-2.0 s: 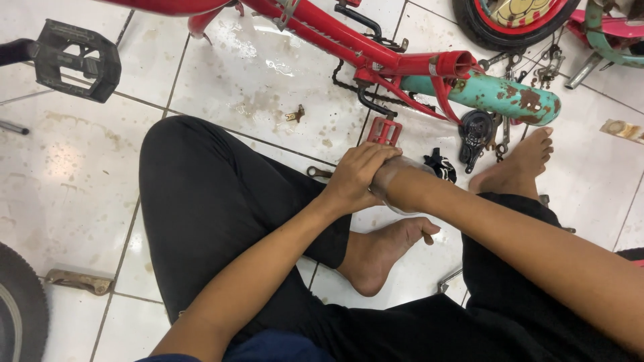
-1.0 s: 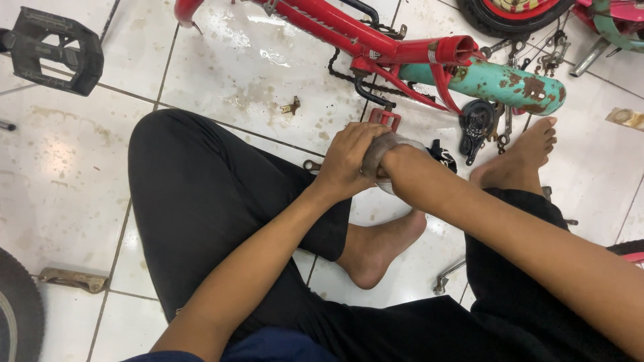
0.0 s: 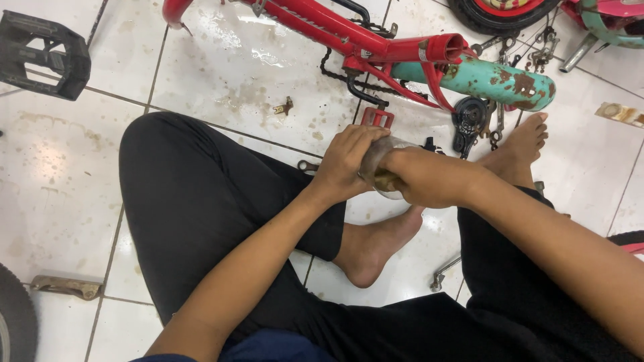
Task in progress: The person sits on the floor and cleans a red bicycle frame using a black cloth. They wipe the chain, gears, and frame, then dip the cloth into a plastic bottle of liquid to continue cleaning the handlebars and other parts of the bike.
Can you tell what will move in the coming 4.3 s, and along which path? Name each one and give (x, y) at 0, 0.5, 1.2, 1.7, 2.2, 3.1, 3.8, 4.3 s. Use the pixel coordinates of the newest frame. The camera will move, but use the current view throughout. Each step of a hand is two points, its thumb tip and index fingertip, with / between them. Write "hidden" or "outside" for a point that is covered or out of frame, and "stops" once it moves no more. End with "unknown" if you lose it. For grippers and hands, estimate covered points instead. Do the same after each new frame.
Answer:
yellow sponge: (386, 180) (383, 176) (378, 170) (375, 172) (373, 171) (370, 171) (367, 163) (380, 159)
left hand: (395, 180)/(387, 136) (397, 181)/(392, 140) (396, 178)/(383, 130) (393, 171)/(382, 127) (387, 172)/(385, 131) (388, 173)/(378, 129) stops
right hand: (391, 185)/(385, 182) (381, 181)/(377, 177) (383, 179)/(371, 169) (371, 178)/(365, 174) (371, 175)/(364, 172) (369, 180)/(363, 169) (371, 164)/(363, 165) (381, 166)/(371, 155)

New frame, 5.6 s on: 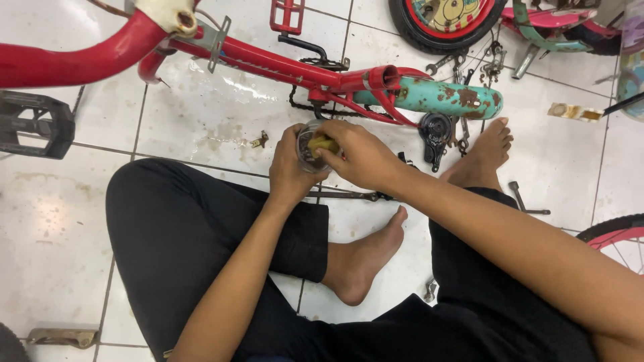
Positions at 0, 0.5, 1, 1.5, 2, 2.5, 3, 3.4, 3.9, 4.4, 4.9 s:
yellow sponge: (322, 146) (328, 117) outside outside outside outside outside outside outside (174, 7) (153, 7)
red bicycle handlebar: (156, 18) (156, 18) outside outside (190, 0) (189, 3) (185, 5) (186, 5) (174, 26) (169, 29) (165, 33)
left hand: (329, 173)/(304, 130) (277, 168)/(279, 144) (165, 45)/outside (173, 50)/(151, 33) (167, 38)/(147, 18) (165, 39)/(139, 17) (156, 39)/(133, 20) (160, 46)/(118, 36) (148, 46)/(119, 52) (148, 51)/(121, 52) (142, 52)/(112, 51)
right hand: (320, 153)/(317, 134) (322, 130)/(320, 95) outside outside outside outside outside outside (161, 8)/outside (177, 19)/outside (188, 50)/outside

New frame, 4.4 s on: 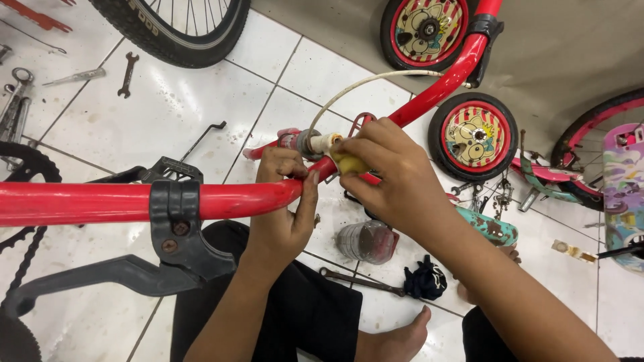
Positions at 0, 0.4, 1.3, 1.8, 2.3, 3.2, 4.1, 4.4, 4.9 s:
yellow sponge: (348, 160) (333, 155) (371, 155) (325, 185) (337, 181) (335, 183) (337, 189) (338, 194) (323, 200)
red bicycle handlebar: (330, 164) (326, 165) (341, 164) (342, 174) (361, 157) (360, 155) (359, 155) (366, 155) (361, 157)
left hand: (320, 175)/(309, 173) (316, 174)/(305, 172) (49, 286)/outside (295, 248)/(225, 161) (300, 224)/(241, 169) (291, 221)/(233, 164) (256, 231)/(230, 143) (200, 234)/(222, 155) (241, 230)/(188, 179)
right hand: (344, 164)/(337, 148) (339, 178)/(329, 149) (367, 170)/(362, 144) (327, 203)/(318, 174) (333, 198)/(334, 172) (334, 200)/(335, 174) (330, 197)/(335, 177) (333, 207)/(336, 186) (325, 216)/(319, 187)

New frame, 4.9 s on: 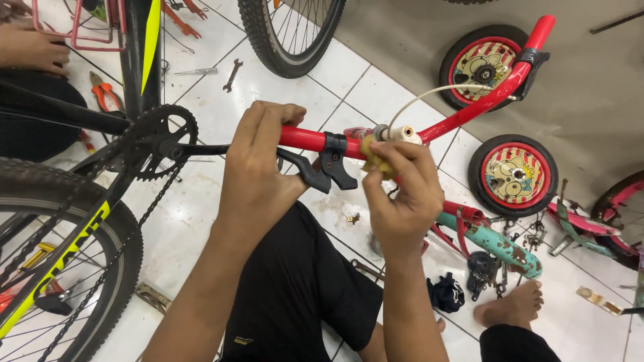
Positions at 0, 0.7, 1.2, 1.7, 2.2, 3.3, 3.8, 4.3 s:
yellow sponge: (376, 158) (320, 151) (261, 158) (320, 160) (360, 162) (398, 162) (387, 170) (382, 178)
left hand: (317, 166)/(303, 116) (295, 174)/(286, 111) (295, 180)/(283, 139) (297, 184)/(286, 137) (288, 181)/(274, 139) (291, 171)/(278, 129) (282, 167)/(262, 122) (279, 167)/(275, 130)
right hand: (374, 171)/(376, 147) (323, 169)/(316, 141) (275, 181)/(255, 161) (315, 180)/(302, 159) (352, 178)/(345, 152) (389, 171)/(392, 148) (379, 177)/(390, 156) (371, 178)/(384, 170)

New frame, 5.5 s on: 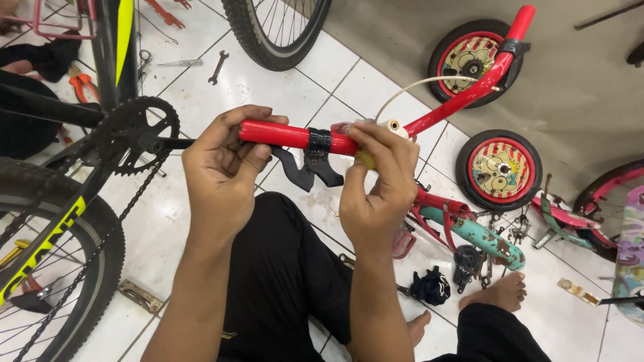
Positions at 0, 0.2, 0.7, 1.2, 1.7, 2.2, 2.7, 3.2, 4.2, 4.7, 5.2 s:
yellow sponge: (365, 155) (355, 136) (257, 137) (262, 133) (331, 147) (384, 164) (382, 158) (375, 161) (405, 157) (412, 146) (414, 145)
red bicycle handlebar: (394, 135) (388, 132) (369, 133) (377, 135) (402, 137) (423, 139) (433, 136) (435, 138) stops
left hand: (269, 152)/(263, 111) (266, 156)/(257, 110) (268, 163)/(249, 101) (266, 161)/(237, 97) (274, 163)/(268, 124) (268, 158)/(261, 125) (266, 156)/(255, 125) (256, 151)/(242, 118) (254, 153)/(242, 121) (256, 149)/(242, 118) (258, 143)/(244, 114)
right hand: (356, 165)/(346, 136) (356, 157)/(346, 126) (259, 156)/(241, 119) (261, 142)/(246, 123) (331, 158)/(319, 131) (375, 169)/(371, 152) (374, 166)/(378, 148) (366, 169)/(372, 152) (398, 160)/(397, 146) (402, 159)/(409, 138) (405, 156)/(410, 138)

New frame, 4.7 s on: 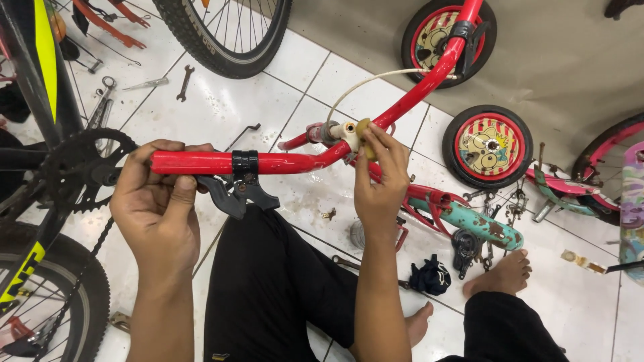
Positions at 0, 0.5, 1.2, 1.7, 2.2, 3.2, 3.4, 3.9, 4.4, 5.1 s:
clear cut plastic bottle: (359, 233) (359, 233) (359, 233) (359, 233) (359, 233) (366, 236) stops
yellow sponge: (366, 139) (370, 137) (392, 139) (390, 130) (414, 164) (372, 238) hidden hidden hidden hidden
red bicycle handlebar: (352, 140) (355, 141) (384, 131) (385, 125) (362, 121) stops
left hand: (196, 174)/(174, 147) (196, 169)/(173, 142) (181, 150)/(186, 106) (159, 149)/(191, 93) (336, 220)/(338, 203) (369, 254)/(379, 219) (370, 253)/(381, 219) (366, 251)/(382, 219) stops
right hand: (359, 154)/(361, 132) (363, 150)/(364, 131) (374, 140)/(370, 116) (385, 133)/(385, 114) (405, 166)/(403, 151) (376, 242)/(367, 233) (368, 248)/(361, 241) (368, 248)/(367, 244) (368, 245)/(369, 243) (367, 242)/(369, 236)

